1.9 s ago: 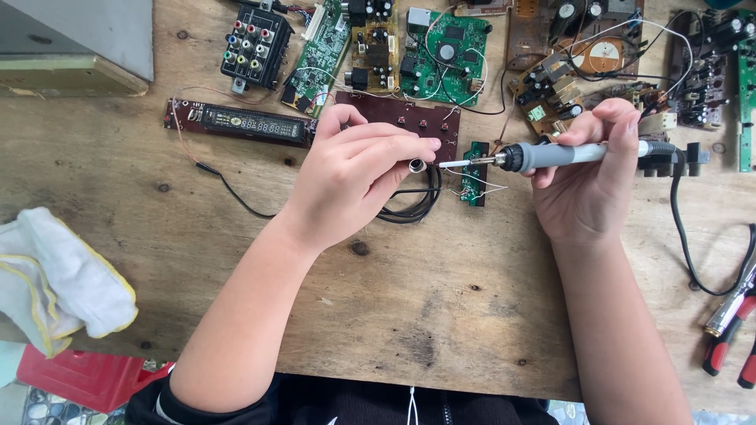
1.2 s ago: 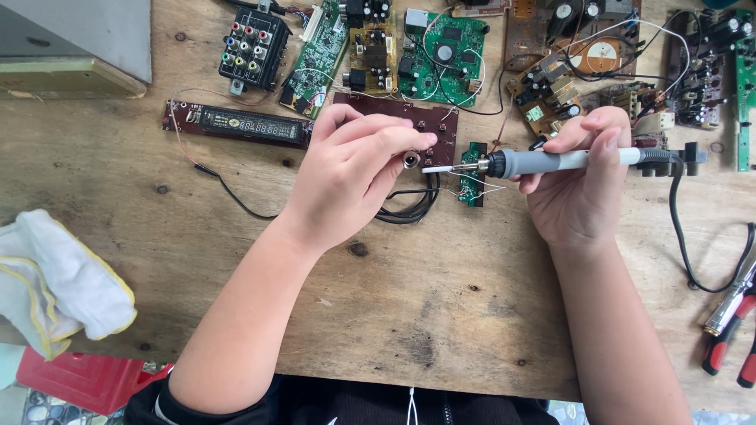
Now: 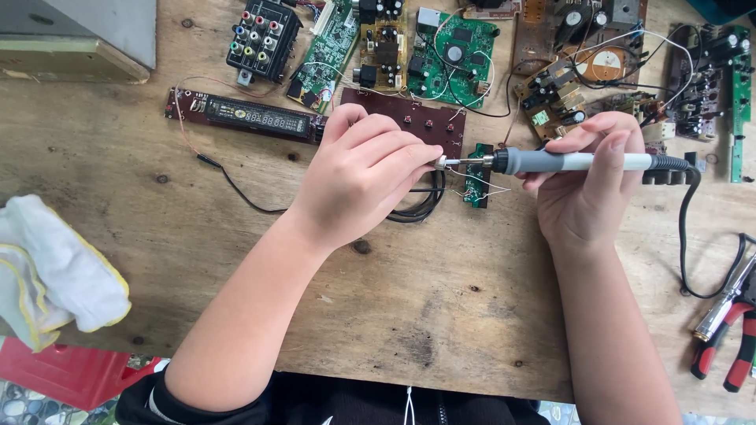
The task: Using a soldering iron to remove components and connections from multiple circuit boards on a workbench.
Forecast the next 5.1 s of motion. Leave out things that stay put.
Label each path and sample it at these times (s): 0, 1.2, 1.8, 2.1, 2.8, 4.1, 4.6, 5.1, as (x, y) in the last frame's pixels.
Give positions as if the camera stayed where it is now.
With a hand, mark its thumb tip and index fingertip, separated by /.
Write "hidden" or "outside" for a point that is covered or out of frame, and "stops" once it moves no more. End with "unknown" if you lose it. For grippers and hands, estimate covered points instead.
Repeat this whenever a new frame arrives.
grey and white soldering iron: (562, 162) (529, 172) (527, 172) stops
left hand: (431, 155)/(435, 155) (434, 153)/(432, 168) (443, 171)/(444, 161) (444, 173)/(438, 164) (442, 172)/(438, 168) (443, 180)/(448, 154) (440, 176)/(442, 169) (431, 170)/(451, 169)
right hand: (620, 136)/(590, 130) (561, 157)/(546, 152) (560, 156)/(544, 151) (560, 154)/(542, 151) (560, 156)/(544, 154) stops

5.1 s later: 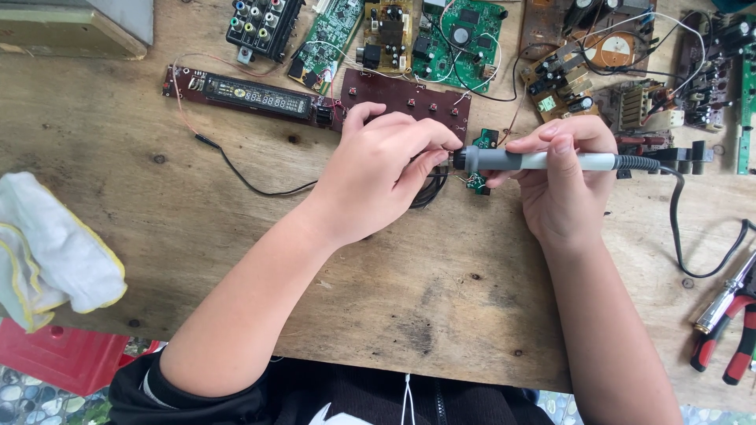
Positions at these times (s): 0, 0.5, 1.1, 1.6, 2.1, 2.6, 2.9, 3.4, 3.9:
grey and white soldering iron: (529, 161) (530, 161) (525, 166) (521, 164) (518, 165) (520, 163) (519, 162) (537, 158) (545, 153)
metal soldering tip sleeve with nut: (449, 156) (445, 155) (441, 161) (439, 158) (440, 157) (440, 156) (445, 152) (452, 145) (461, 145)
left hand: (435, 153)/(455, 151) (444, 162)/(440, 159) (444, 169)/(434, 164) (434, 156)/(428, 153) (441, 153)/(426, 152) (436, 156)/(435, 145) (425, 129)/(425, 150) (444, 135)/(442, 135) (442, 142)/(438, 140)
right hand: (563, 142)/(548, 138) (564, 140)/(550, 136) (551, 147)/(535, 147) (544, 149)/(530, 151) (538, 153)/(523, 152) (546, 149)/(529, 148) (542, 152)/(525, 149) (581, 134)/(550, 120) (597, 131)/(561, 124)

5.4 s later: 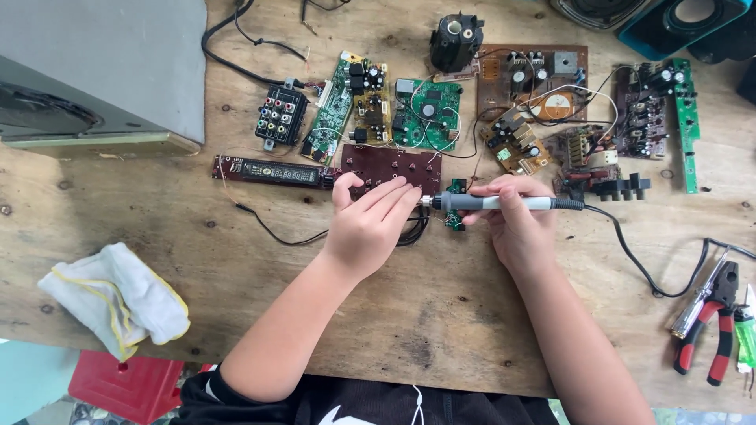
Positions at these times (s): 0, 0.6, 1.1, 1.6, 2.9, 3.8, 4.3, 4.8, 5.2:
grey and white soldering iron: (489, 203) (491, 202) (496, 205) (495, 212) (552, 212) (542, 207) (538, 209) (542, 199) (504, 206)
metal soldering tip sleeve with nut: (424, 201) (426, 204) (427, 207) (423, 217) (459, 191) (455, 191) (450, 196) (469, 153) (454, 154)
left hand: (411, 195)/(417, 196) (414, 204)/(413, 200) (407, 200)/(408, 207) (405, 202)/(404, 215) (373, 169)/(378, 151) (375, 172)/(383, 158) stops
right hand: (512, 189)/(496, 191) (514, 187)/(498, 189) (521, 184)/(497, 193) (525, 189)/(496, 200) (546, 200)/(549, 197) (536, 194)/(538, 196) (530, 192)/(531, 198) (543, 190)/(537, 189) (497, 202)/(495, 194)

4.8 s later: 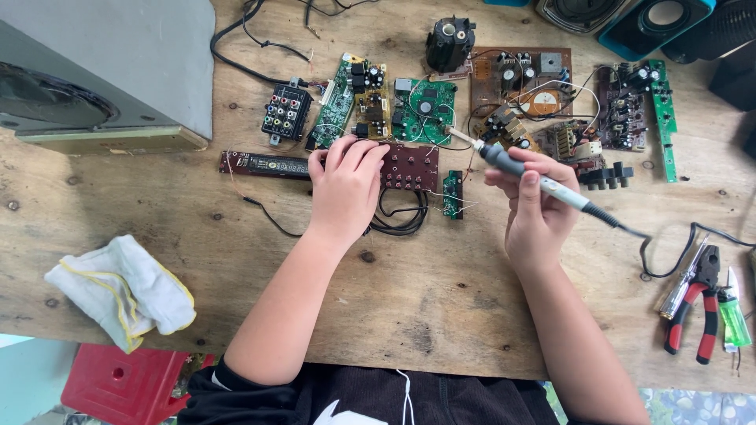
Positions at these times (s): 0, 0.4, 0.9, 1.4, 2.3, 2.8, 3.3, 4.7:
grey and white soldering iron: (534, 178) (499, 186) stops
right hand: (535, 169)/(529, 170) (492, 182)/(490, 176) stops

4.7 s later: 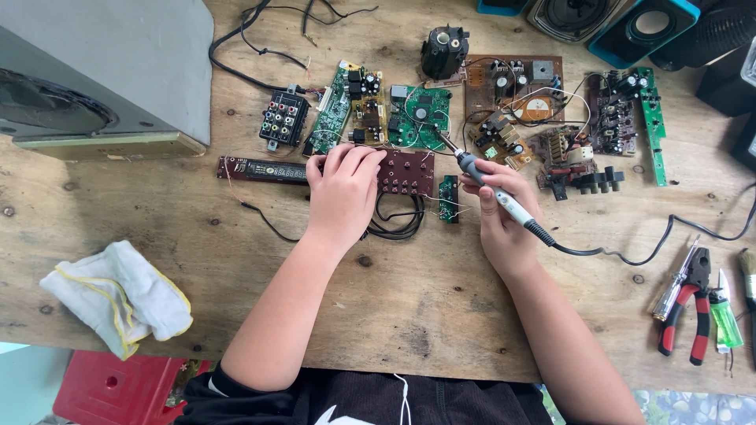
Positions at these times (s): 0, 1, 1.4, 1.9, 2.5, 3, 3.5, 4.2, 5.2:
grey and white soldering iron: (493, 189) (495, 190) (495, 191) (495, 190) (494, 191) (494, 192) (494, 192) (582, 190) (566, 182)
metal soldering tip sleeve with nut: (449, 143) (452, 144) (452, 144) (450, 142) (452, 142) (454, 142) (455, 143) (523, 136) (502, 152)
left hand: (373, 170)/(383, 158) (375, 169)/(385, 157) (375, 169)/(384, 158) (375, 169)/(385, 157) (375, 169)/(384, 158) (376, 170)/(385, 157) (376, 169)/(386, 157) (374, 170)/(384, 159) (385, 185)/(389, 161)

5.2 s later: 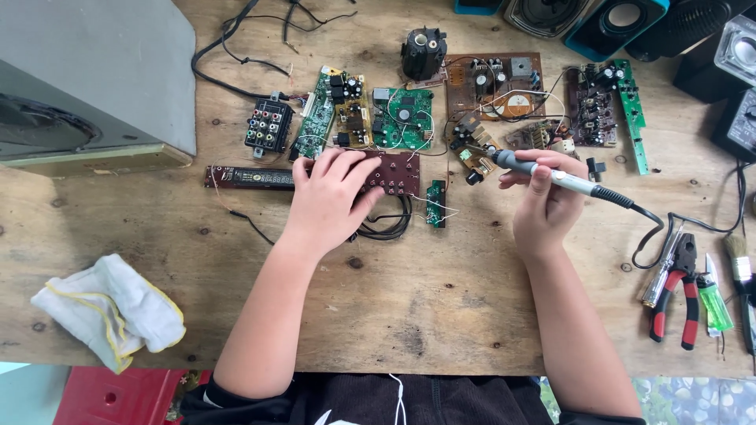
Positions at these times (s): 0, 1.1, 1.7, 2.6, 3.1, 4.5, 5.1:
grey and white soldering iron: (546, 174) (542, 185) (532, 189) (528, 192) (528, 191) (551, 185) (624, 174)
metal soldering tip sleeve with nut: (482, 148) (491, 152) (483, 152) (478, 158) (476, 158) (497, 162) (556, 141)
white cloth with yellow trim: (110, 311) (110, 311) (110, 311) (110, 311) (71, 328) (109, 308) (109, 308)
left hand: (371, 187)/(374, 163) (354, 189)/(354, 177) (364, 228)/(372, 214) (358, 272)/(361, 279) (65, 352)/(63, 353) (154, 326)/(180, 293) (496, 216)/(495, 186)
right hand: (549, 168)/(542, 165) (539, 182)/(534, 175) (526, 186)/(527, 176) (521, 189)/(521, 178) (521, 191)/(524, 177) (553, 179)/(554, 167) (641, 168)/(629, 157)

